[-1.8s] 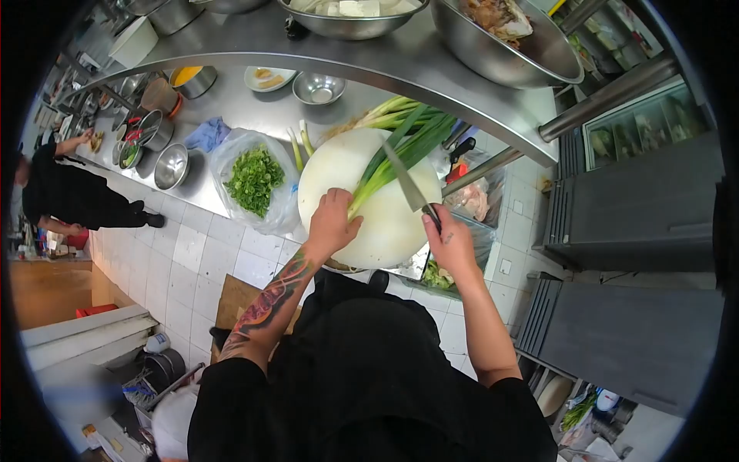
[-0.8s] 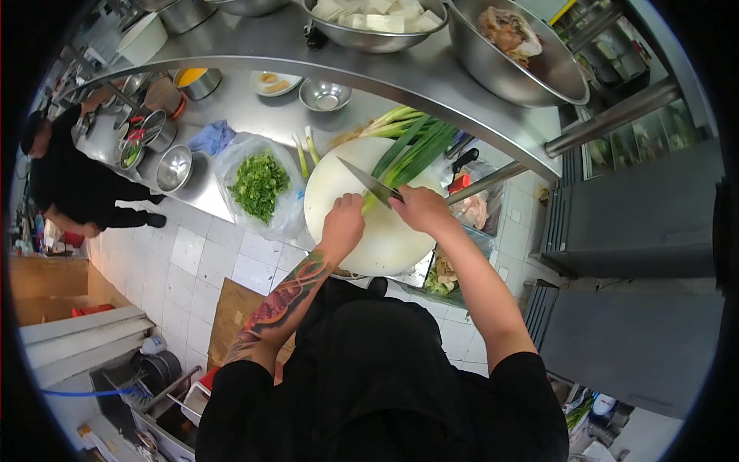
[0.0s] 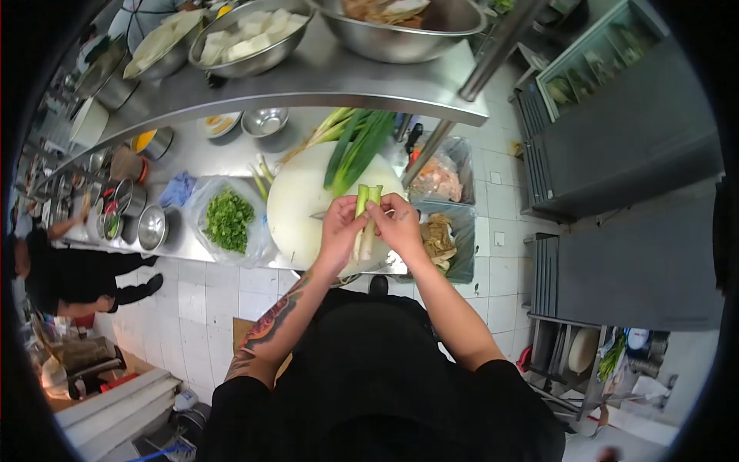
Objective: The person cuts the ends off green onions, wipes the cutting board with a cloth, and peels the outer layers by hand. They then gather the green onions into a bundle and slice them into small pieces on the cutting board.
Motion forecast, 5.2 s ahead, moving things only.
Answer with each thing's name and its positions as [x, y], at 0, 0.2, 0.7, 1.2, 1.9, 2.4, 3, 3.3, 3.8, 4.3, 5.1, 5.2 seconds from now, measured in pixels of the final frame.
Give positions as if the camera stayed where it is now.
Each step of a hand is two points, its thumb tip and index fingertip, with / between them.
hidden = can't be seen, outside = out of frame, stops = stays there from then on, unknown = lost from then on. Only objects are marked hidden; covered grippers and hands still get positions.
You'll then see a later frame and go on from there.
kitchen knife with dark handle: [323, 215] [323, 215] [323, 215] [323, 215] [372, 227] [369, 251] [339, 249] [344, 259] [382, 258] [413, 299] [477, 343] [467, 337]
blue cloth: [178, 189] [178, 189] [178, 189] [178, 189] [178, 189] [178, 189] [178, 189] [178, 189] [195, 182] [290, 205] [316, 208] [366, 252]
pair of white green onion stalks: [365, 217] [395, 217] [414, 209] [259, 183] [260, 175] stops
left hand: [365, 209]/[359, 192] [402, 207]/[397, 190] [424, 192]/[424, 183] [249, 168]/[252, 164] [309, 164]/[309, 151] [280, 189]/[280, 173] [210, 271]/[204, 260] [213, 235]/[207, 221] [191, 170]/[186, 171] [289, 221]/[284, 207] [329, 220]/[330, 211] [373, 265]/[373, 253]
right hand: [369, 202]/[374, 205] [406, 201]/[406, 211] [477, 220]/[475, 220] [459, 244]/[463, 231] [383, 240]/[382, 219] [381, 265]/[379, 251] [351, 275]/[344, 260] [349, 273]/[339, 258] [375, 288]/[377, 273] [408, 334]/[410, 316] [481, 369]/[482, 359] [474, 364]/[476, 351]

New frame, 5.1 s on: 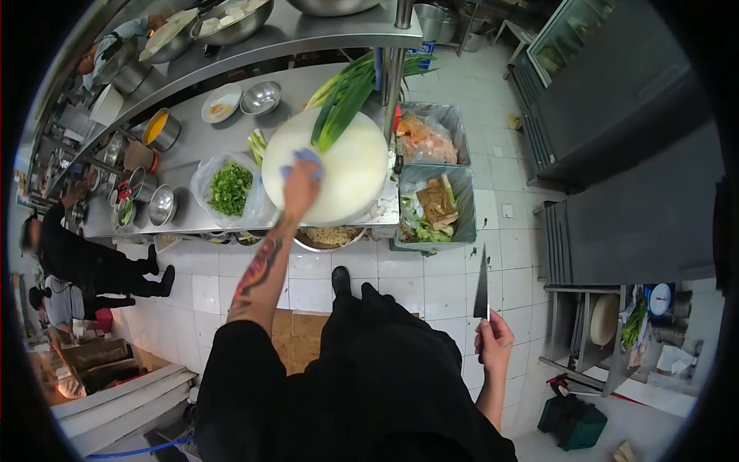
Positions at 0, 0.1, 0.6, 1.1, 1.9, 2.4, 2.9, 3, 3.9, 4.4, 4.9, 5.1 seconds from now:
kitchen knife with dark handle: [482, 298] [471, 292] [466, 259] [417, 222] [466, 206] [501, 236] [517, 251] [493, 234] [375, 192] [380, 202] [403, 191] [396, 191]
blue cloth: [305, 164] [352, 197] [305, 170] [266, 111] [472, 166] [505, 206] [373, 208] [311, 205] [190, 174] stops
bunch of green onions: [344, 104] [344, 104] [344, 104] [344, 104] [344, 104] [344, 104] [344, 104] [344, 104] [344, 104] [344, 113] [351, 121] [341, 128]
left hand: [318, 174]/[317, 165] [359, 209]/[358, 197] [299, 161]/[293, 149] [267, 106]/[261, 98] [465, 179]/[467, 165] [502, 215]/[507, 204] [370, 186]/[371, 182] [292, 182]/[295, 178] [217, 146]/[214, 139] [345, 127]/[334, 101] [346, 156]/[340, 130] [335, 122]/[326, 103]
right hand: [483, 317]/[484, 307] [475, 311]/[476, 298] [470, 271]/[467, 264] [413, 240]/[421, 229] [478, 198]/[469, 190] [503, 252]/[513, 253] [519, 273]/[528, 266] [498, 263]/[508, 256] [376, 227]/[386, 209] [377, 230]/[387, 218] [399, 221]/[408, 207] [392, 221]/[402, 207]

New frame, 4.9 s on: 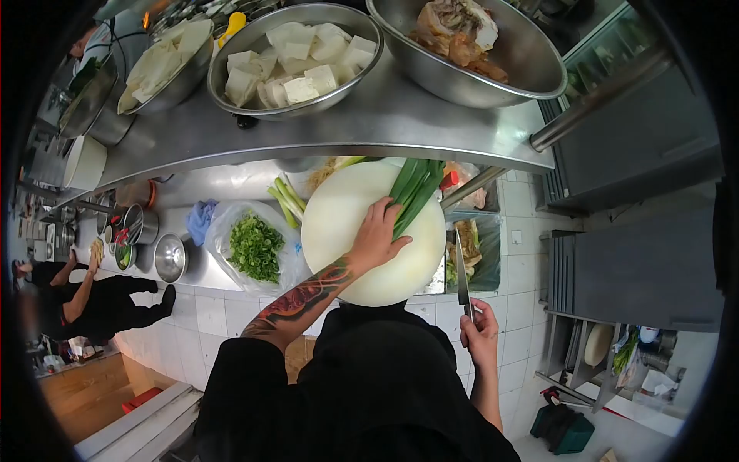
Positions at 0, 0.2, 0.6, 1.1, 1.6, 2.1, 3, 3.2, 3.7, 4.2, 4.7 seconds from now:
kitchen knife with dark handle: [463, 280] [456, 279] [449, 295] [447, 282] [402, 263] [350, 259] [318, 266] [337, 248] [423, 247] [331, 236] [362, 270]
single green onion: hidden hidden hidden [356, 158] [359, 208] [353, 227] [337, 232] [345, 224] [356, 214] [350, 223] [285, 289]
left hand: [405, 235]/[400, 205] [394, 193]/[382, 166] [358, 141]/[351, 128] [353, 163]/[348, 164] [321, 259]/[325, 229] [322, 294]/[319, 281] [330, 288]/[323, 287] [323, 298]/[317, 301] [362, 268]/[351, 240] [320, 285]/[319, 272] [294, 302]/[293, 286]
right hand: [462, 315]/[468, 298] [455, 315]/[463, 298] [447, 329]/[456, 311] [450, 318]/[456, 297] [428, 301]/[420, 276] [374, 287]/[370, 267] [339, 290]/[336, 273] [356, 276]/[355, 259] [446, 284]/[446, 267] [357, 266]/[358, 249] [388, 294]/[380, 274]

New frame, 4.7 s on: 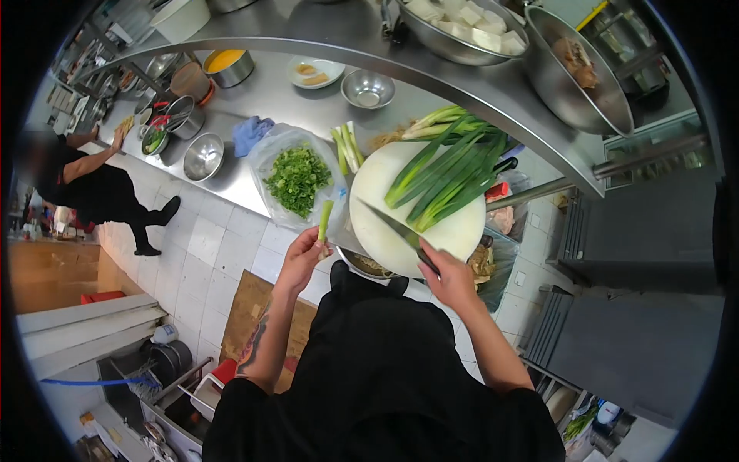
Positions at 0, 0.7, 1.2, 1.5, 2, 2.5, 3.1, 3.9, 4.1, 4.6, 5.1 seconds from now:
kitchen knife with dark handle: [403, 232] [423, 249] stops
single green onion: [324, 221] [509, 247] [537, 251] [531, 248] [536, 242] [526, 222] [527, 247] [499, 248] [499, 259] [501, 261] [518, 257]
left hand: [321, 240]/[326, 225] [484, 257]/[491, 239] [516, 261]/[520, 241] [523, 234]/[523, 234] [520, 212]/[522, 217] [510, 193]/[513, 192] [519, 231]/[519, 230] [504, 248]/[503, 232] [511, 242]/[509, 219] [504, 249]/[503, 240] [506, 240]/[512, 217]
right hand: [421, 262]/[422, 240] [514, 239]/[507, 241] [537, 250]/[528, 249] [538, 257]/[529, 253] [535, 256]/[543, 247] [525, 268]/[526, 261] [515, 252]/[513, 246] [505, 247]/[499, 248] [492, 251]/[483, 258] [523, 255]/[516, 254] [529, 264]/[533, 250]

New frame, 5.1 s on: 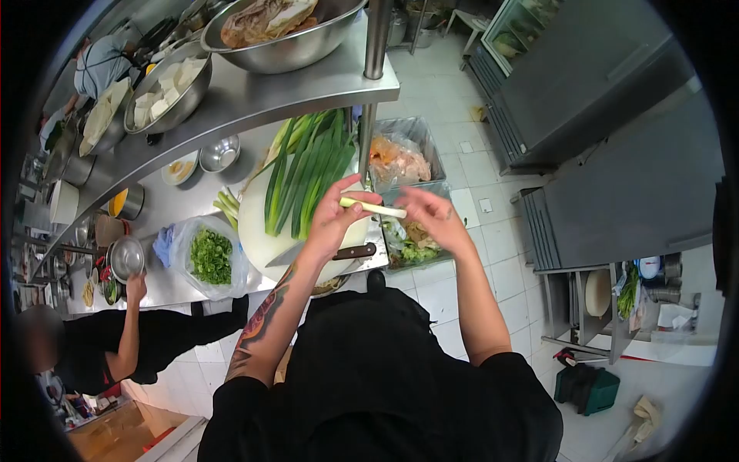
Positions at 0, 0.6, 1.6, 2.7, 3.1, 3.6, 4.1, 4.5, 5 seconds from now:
kitchen knife with dark handle: [326, 254] [326, 254] [326, 254] [311, 252] [318, 250] [317, 251] [315, 249] [316, 248] [319, 259]
single green onion: [373, 208] [343, 225] [223, 228] [226, 215] stops
left hand: [361, 200]/[359, 174] [342, 206]/[343, 189] [214, 217]/[218, 211] [281, 215]/[268, 186] [311, 216]/[287, 188] [310, 220]/[292, 180] [296, 148]/[285, 141] [292, 135]/[283, 128] [261, 201]/[260, 174]
right hand: [411, 202]/[410, 185] [365, 244]/[351, 235] [405, 233]/[400, 227] [353, 262]/[339, 244] [352, 263]/[340, 243] [349, 260]/[331, 247] [347, 258]/[329, 245] [352, 257]/[334, 243] [351, 267]/[336, 253]

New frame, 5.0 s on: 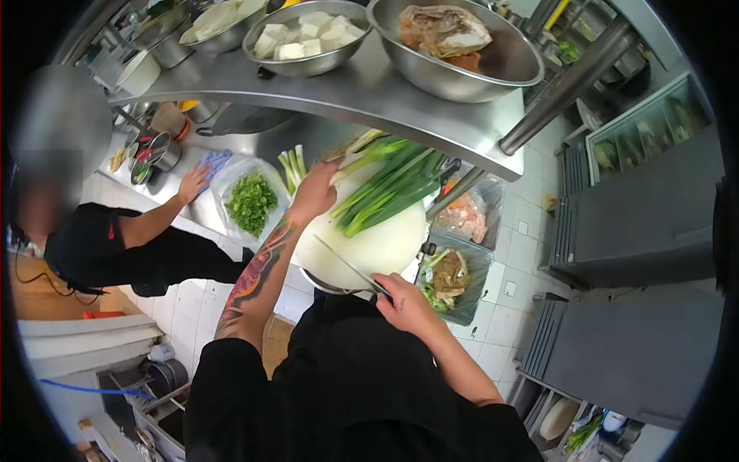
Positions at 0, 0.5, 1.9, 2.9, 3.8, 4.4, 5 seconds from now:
kitchen knife with dark handle: [356, 270] [371, 255] [391, 237] [300, 192] [358, 253] [346, 255] [346, 255]
single green onion: [369, 158] [345, 177] [337, 181] [311, 207] [302, 240] [375, 236] [419, 222]
left hand: [329, 184]/[343, 160] [302, 231]/[300, 211] [345, 252]/[340, 228] [288, 250]/[288, 238] [305, 237]/[313, 235] [378, 217]/[394, 229] [411, 200]/[425, 219]
right hand: [380, 294]/[374, 273] [384, 285]/[386, 270] [412, 276]/[417, 269] [305, 233]/[310, 222] [373, 274]/[371, 247] [423, 260]/[418, 259] [500, 279]/[515, 268]

